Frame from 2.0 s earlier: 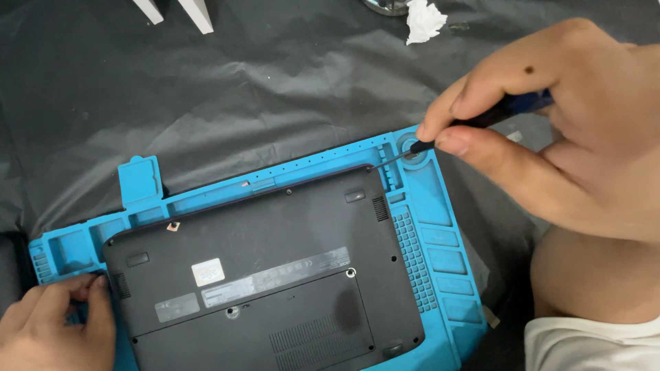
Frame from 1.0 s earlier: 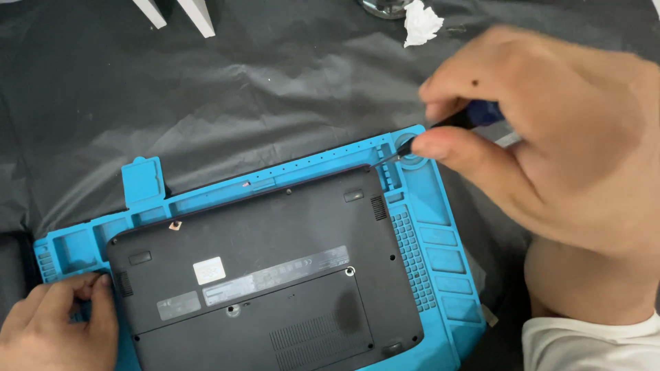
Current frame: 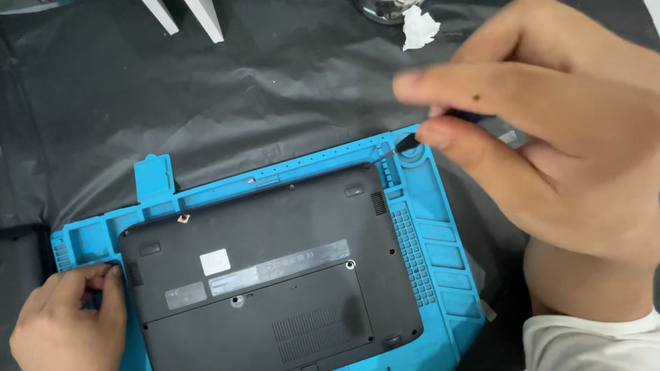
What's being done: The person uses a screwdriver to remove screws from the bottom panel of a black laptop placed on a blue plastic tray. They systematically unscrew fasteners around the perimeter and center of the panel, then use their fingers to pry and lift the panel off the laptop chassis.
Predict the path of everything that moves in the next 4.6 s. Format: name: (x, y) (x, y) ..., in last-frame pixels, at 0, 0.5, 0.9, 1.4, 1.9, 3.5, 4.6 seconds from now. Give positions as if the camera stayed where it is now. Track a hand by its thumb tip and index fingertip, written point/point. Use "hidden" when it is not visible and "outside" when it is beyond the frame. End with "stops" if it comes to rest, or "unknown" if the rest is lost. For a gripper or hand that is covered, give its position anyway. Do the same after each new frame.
black screwdriver with blue cap: (415, 139) (424, 120) (422, 115) (411, 113) (401, 141) (403, 111) (394, 146)
left hand: (105, 276)/(102, 287) (109, 278)/(103, 286) (107, 277)/(102, 288) (106, 277)/(101, 290) (107, 277)/(101, 286) (108, 281)/(102, 288) (197, 356)/(170, 345)
right hand: (441, 123)/(427, 75) (440, 89)/(444, 0) (428, 89)/outside (410, 130)/(427, 67) (412, 123)/(428, 70) (417, 101)/(424, 58) (430, 122)/(418, 127)

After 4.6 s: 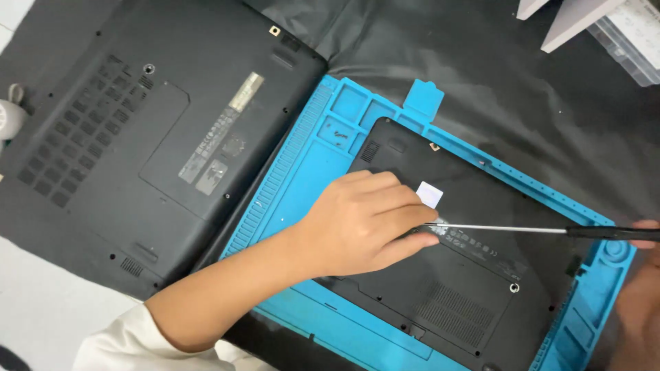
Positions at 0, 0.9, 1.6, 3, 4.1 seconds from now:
black screwdriver with blue cap: (603, 233) (646, 232) (593, 98) (659, 127) outside
left hand: (431, 243)/(429, 218) (355, 131)/(349, 117) (361, 136)/(358, 132) (365, 141)/(362, 132) (370, 142)/(370, 132)
right hand: outside/(657, 242) outside outside outside outside

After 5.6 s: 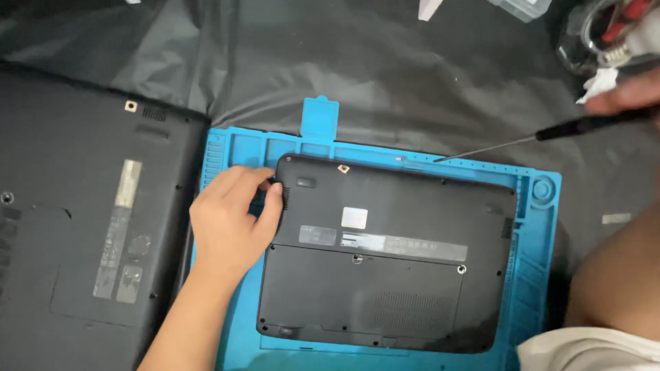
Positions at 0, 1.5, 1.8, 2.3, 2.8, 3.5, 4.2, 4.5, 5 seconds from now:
black screwdriver with blue cap: (577, 127) (259, 112) (251, 123) (235, 142) (245, 141) (238, 164) (242, 148) (235, 162) (227, 120)
left hand: (273, 182)/(268, 176) (267, 184)/(259, 176) (267, 184)/(259, 177) (266, 185)/(258, 179) (266, 184)/(258, 179) (265, 180)/(259, 176) (265, 180)/(259, 176) (264, 181)/(258, 176) (264, 181)/(257, 165)
right hand: (571, 105)/(555, 78) (246, 119)/(234, 67) (208, 157)/(188, 116) (259, 105)/(195, 74) (237, 93)/(231, 66) (232, 117)/(226, 88) (236, 110)/(233, 79) (221, 124)/(209, 82) (239, 118)/(201, 88)

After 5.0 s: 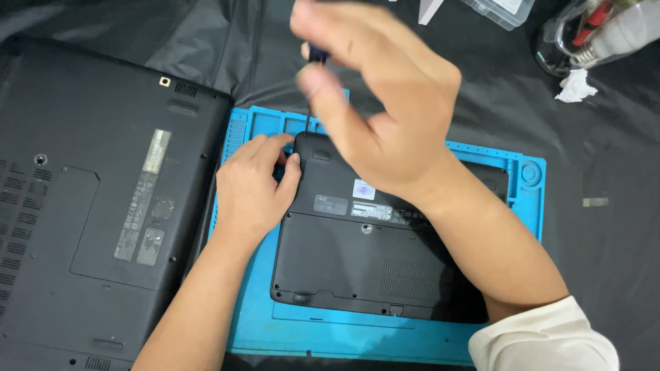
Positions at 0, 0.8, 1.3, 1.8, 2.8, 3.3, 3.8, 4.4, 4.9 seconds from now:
black screwdriver with blue cap: (315, 62) (316, 74) (313, 86) (312, 80) (368, 62) (515, 163) (566, 199) (532, 207) (519, 208)
left hand: (294, 155)/(289, 141) (295, 154)/(296, 134) (295, 154)/(295, 133) (295, 153)/(295, 133) (285, 139)/(282, 138) (287, 156)/(275, 170) (282, 165)/(272, 174) (311, 164)/(307, 165) (309, 161)/(318, 154)
right hand: (316, 67)/(311, 26) (304, 76)/(303, 28) (336, 79)/(319, 8) (305, 78)/(316, 6) (438, 43)/(457, 11) unknown

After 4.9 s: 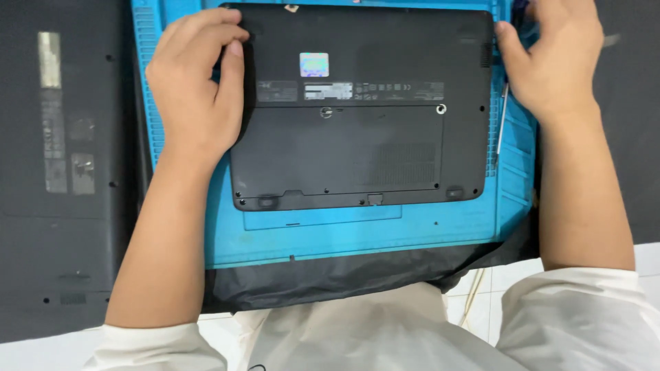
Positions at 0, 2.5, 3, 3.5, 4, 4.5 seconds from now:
black laptop bottom access panel: (336, 149) (336, 149) (336, 149) (336, 149) (326, 154) (326, 157)
right hand: (515, 41)/(527, 19) (297, 221)/(295, 222) (300, 220)/(296, 222) (302, 214)/(303, 218) (295, 221)/(306, 218) (355, 171)/(341, 155)

